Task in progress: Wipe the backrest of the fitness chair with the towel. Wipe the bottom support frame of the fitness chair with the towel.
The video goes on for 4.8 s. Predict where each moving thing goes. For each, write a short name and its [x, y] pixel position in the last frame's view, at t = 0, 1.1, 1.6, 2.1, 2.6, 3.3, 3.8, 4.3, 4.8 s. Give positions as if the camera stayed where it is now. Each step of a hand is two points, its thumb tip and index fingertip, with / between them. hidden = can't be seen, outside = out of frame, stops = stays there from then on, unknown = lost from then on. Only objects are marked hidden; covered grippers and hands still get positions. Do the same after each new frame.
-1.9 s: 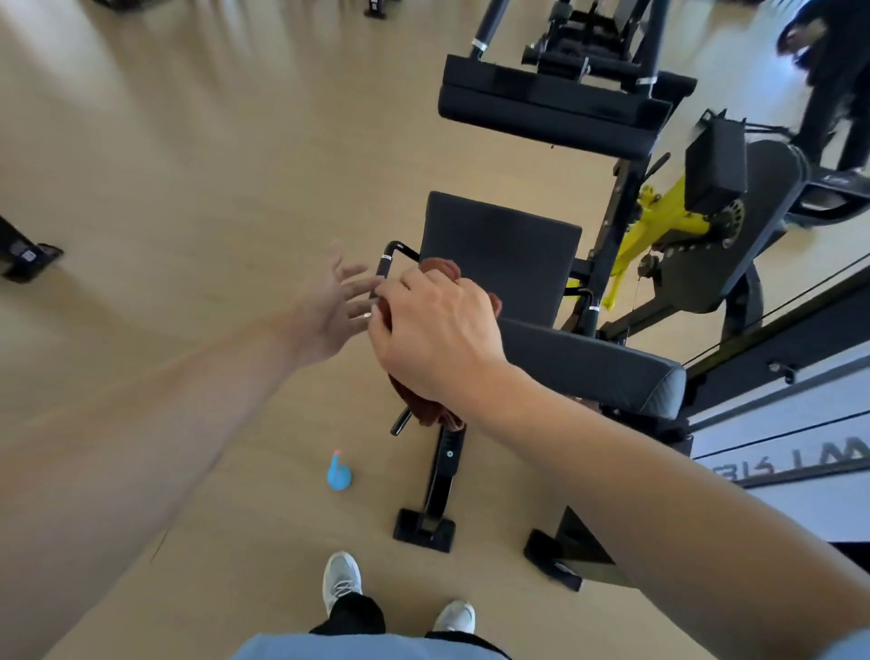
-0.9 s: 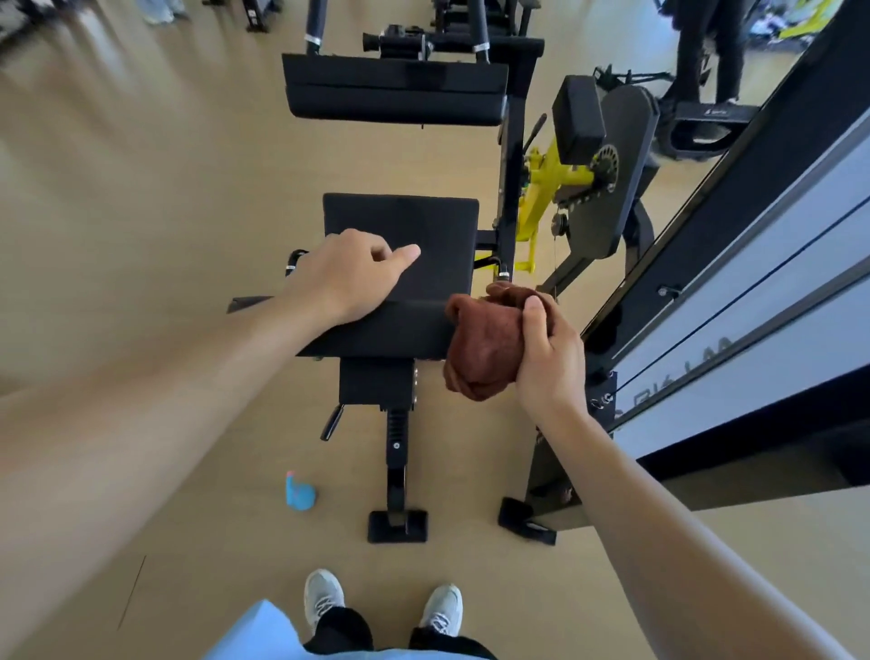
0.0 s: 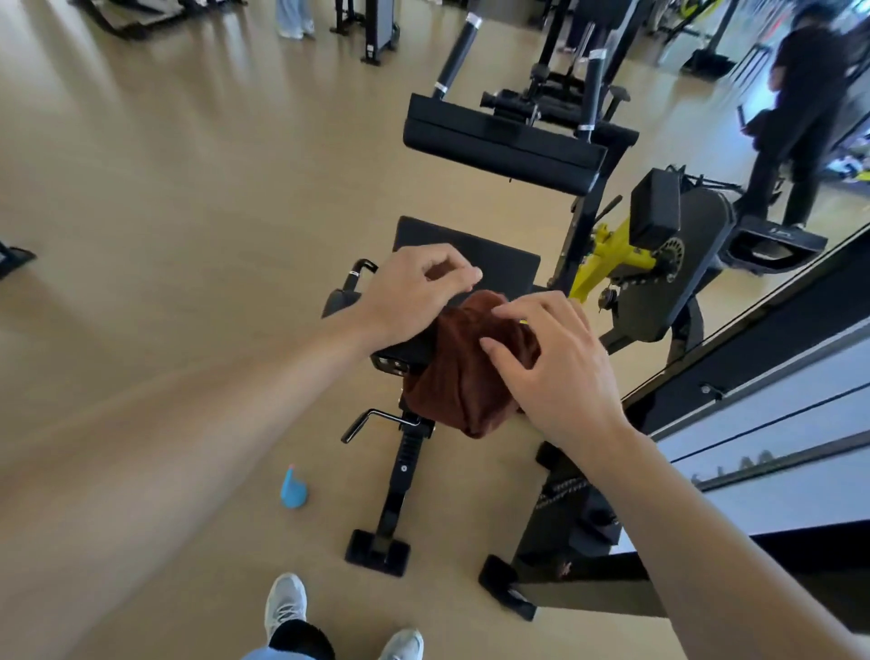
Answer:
brown towel: [462, 365] [458, 353] [441, 375] [398, 442] [421, 436] [409, 424] [403, 428] [419, 428] [423, 423]
left hand: [474, 268]/[474, 286] [417, 365]/[413, 349] [394, 401]/[380, 413] [387, 462]/[395, 455] [407, 478]/[405, 467] [389, 430]/[394, 425] [383, 442]/[405, 409] [381, 436]/[411, 414] [381, 413]/[406, 409]
right hand: [486, 336]/[493, 309] [449, 419]/[477, 362] [429, 444]/[437, 422] [402, 462]/[399, 460] [436, 475]/[426, 441] [424, 430]/[414, 425] [437, 441]/[426, 415] [428, 459]/[429, 433] [431, 445]/[442, 431]

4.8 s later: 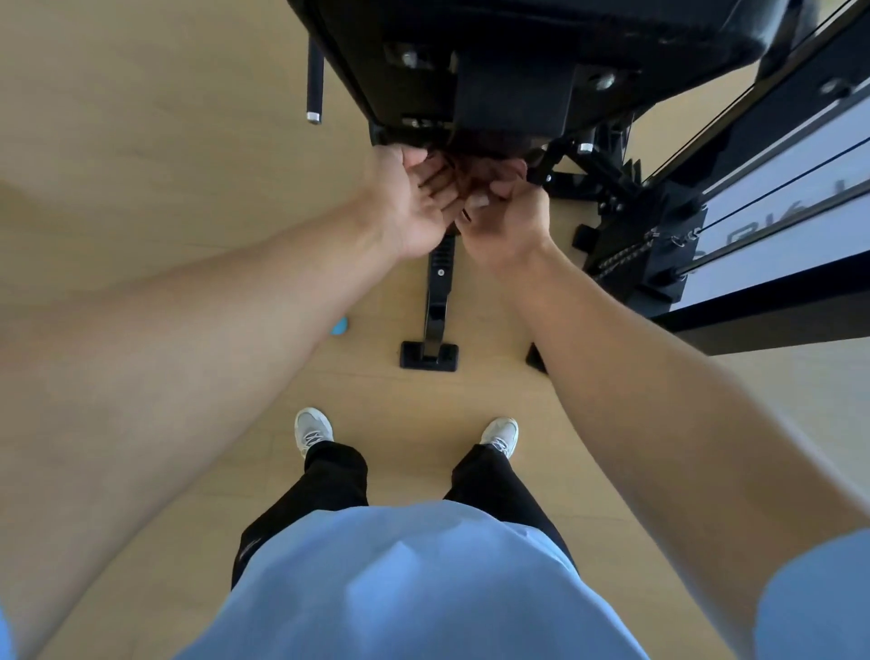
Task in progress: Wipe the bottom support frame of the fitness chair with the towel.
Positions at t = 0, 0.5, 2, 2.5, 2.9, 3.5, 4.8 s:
brown towel: [478, 174] [449, 177] [462, 206] [468, 211] [460, 176] [387, 126] [400, 137]
left hand: [420, 167]/[452, 162] [394, 153]/[417, 153] [446, 157]/[432, 161] [447, 163]/[455, 157] [432, 150]/[440, 145] [351, 110]/[370, 107] [370, 113]/[384, 112]
right hand: [492, 205]/[506, 181] [468, 196]/[468, 168] [487, 207]/[467, 189] [493, 201]/[483, 173] [487, 213]/[447, 173] [395, 182]/[382, 125] [387, 160]/[406, 123]

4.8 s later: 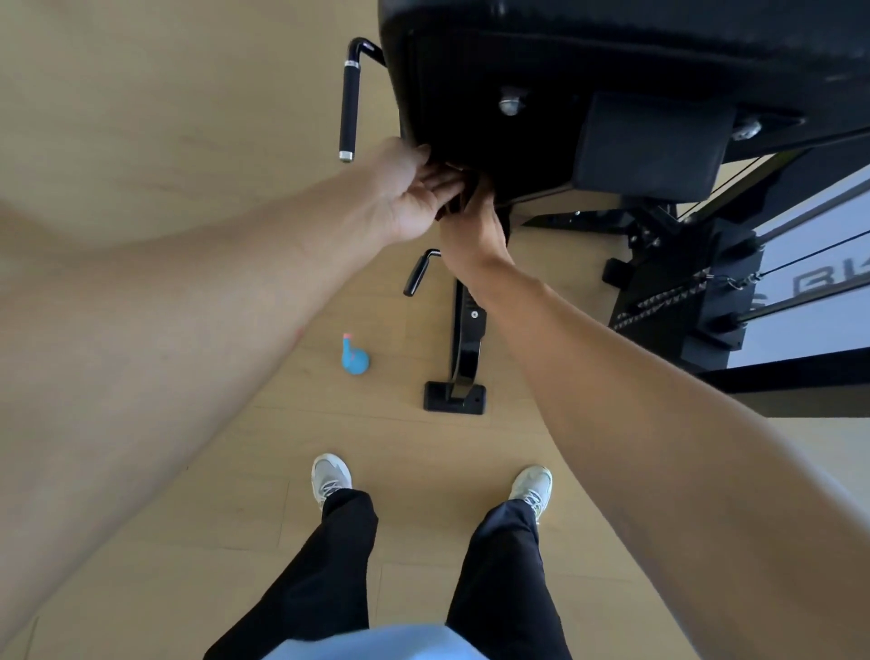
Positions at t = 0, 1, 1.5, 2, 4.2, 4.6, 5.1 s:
brown towel: [459, 188] [617, 267] [737, 195] [712, 186] hidden [610, 329] [595, 258]
left hand: [430, 163]/[441, 160] [603, 244]/[618, 234] outside outside unknown
right hand: [446, 213]/[463, 171] [614, 302]/[611, 262] [733, 207]/[724, 166] [779, 191]/[754, 146] unknown

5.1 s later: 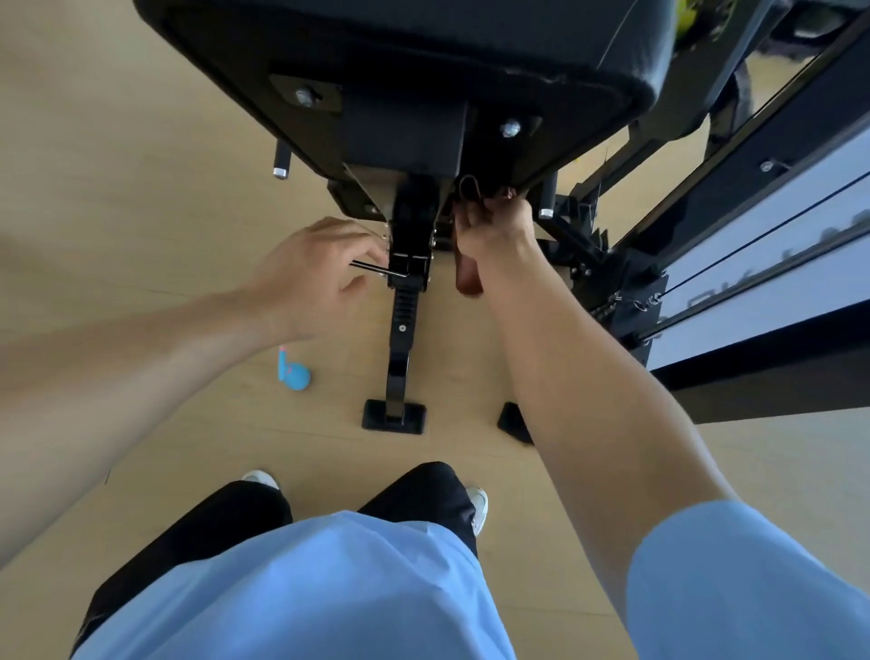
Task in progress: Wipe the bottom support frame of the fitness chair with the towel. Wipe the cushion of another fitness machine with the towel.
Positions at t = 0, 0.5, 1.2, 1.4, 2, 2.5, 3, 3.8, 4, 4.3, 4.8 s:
brown towel: [468, 259] [458, 246] [390, 214] [379, 228] [304, 289] outside outside outside outside outside outside
left hand: [359, 274]/[381, 259] [390, 261]/[404, 231] [339, 208]/[352, 214] [343, 200]/[342, 218] [215, 281]/[260, 236] [15, 357]/[39, 337] outside outside outside unknown
right hand: [497, 212]/[488, 187] [516, 181]/[512, 146] [387, 239]/[388, 220] [387, 238]/[388, 219] [335, 286]/[317, 267] outside/[19, 302] outside outside unknown

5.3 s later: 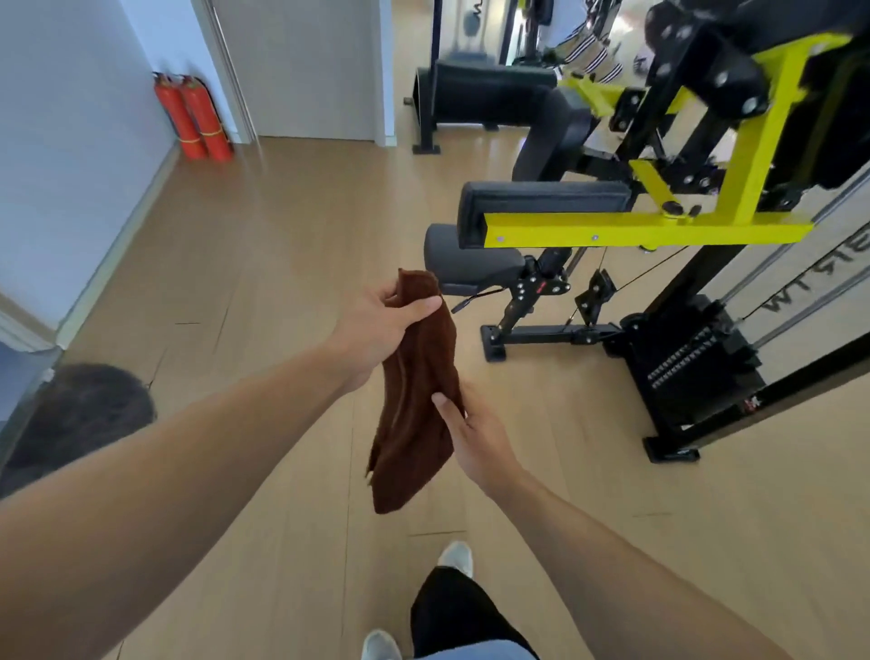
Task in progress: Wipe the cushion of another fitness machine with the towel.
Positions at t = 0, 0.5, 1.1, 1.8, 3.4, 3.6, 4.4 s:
brown towel: [415, 392] [393, 157] [457, 101] [560, 84] [532, 118] [526, 151] [520, 191]
left hand: [436, 299]/[435, 292] [409, 72]/[421, 75] [423, 92]/[434, 97] [567, 59]/[575, 67] [577, 77]/[576, 97] [567, 65]/[569, 94] [563, 84]/[555, 104]
right hand: [436, 389]/[430, 377] [397, 190]/[399, 195] [473, 96]/[460, 76] [603, 67]/[604, 47] [541, 102]/[558, 106] [526, 141]/[538, 142] [516, 194]/[499, 197]

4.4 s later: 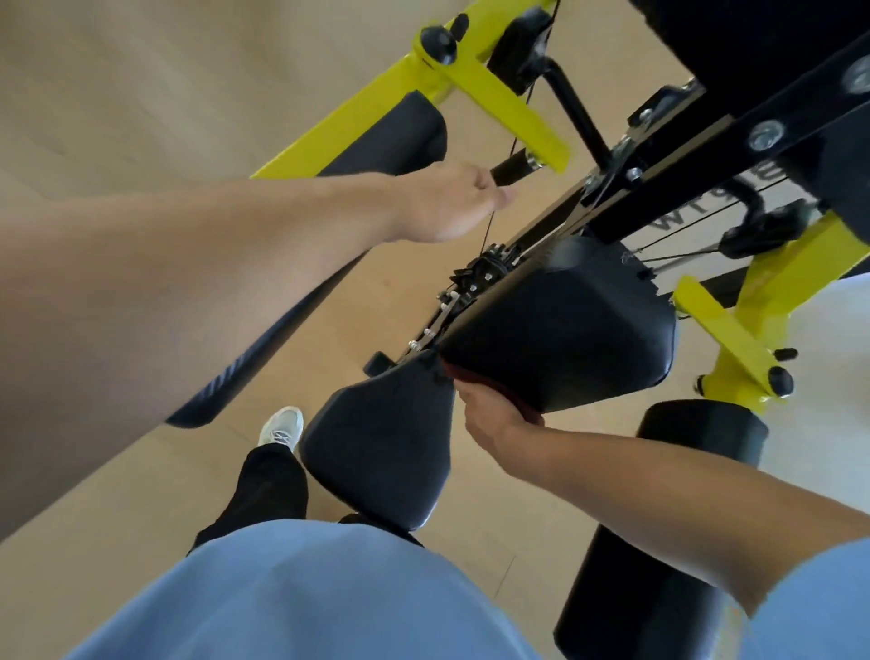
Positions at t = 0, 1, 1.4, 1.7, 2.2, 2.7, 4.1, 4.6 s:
brown towel: [487, 385] [568, 390] [605, 393] [696, 359] [618, 337] [628, 381] [665, 364] [662, 365]
left hand: [515, 186]/[490, 215] [658, 345]/[660, 326] [677, 348]/[682, 351] [826, 279]/[827, 282] [730, 266]/[701, 272] [723, 272]/[700, 271] [732, 273]/[692, 282] [742, 263]/[676, 275]
right hand: [506, 416]/[451, 407] [576, 404]/[590, 351] [632, 383]/[680, 368] [783, 348]/[795, 339] [690, 342]/[665, 329] [631, 375]/[606, 360] [650, 383]/[659, 358] [661, 383]/[680, 360]

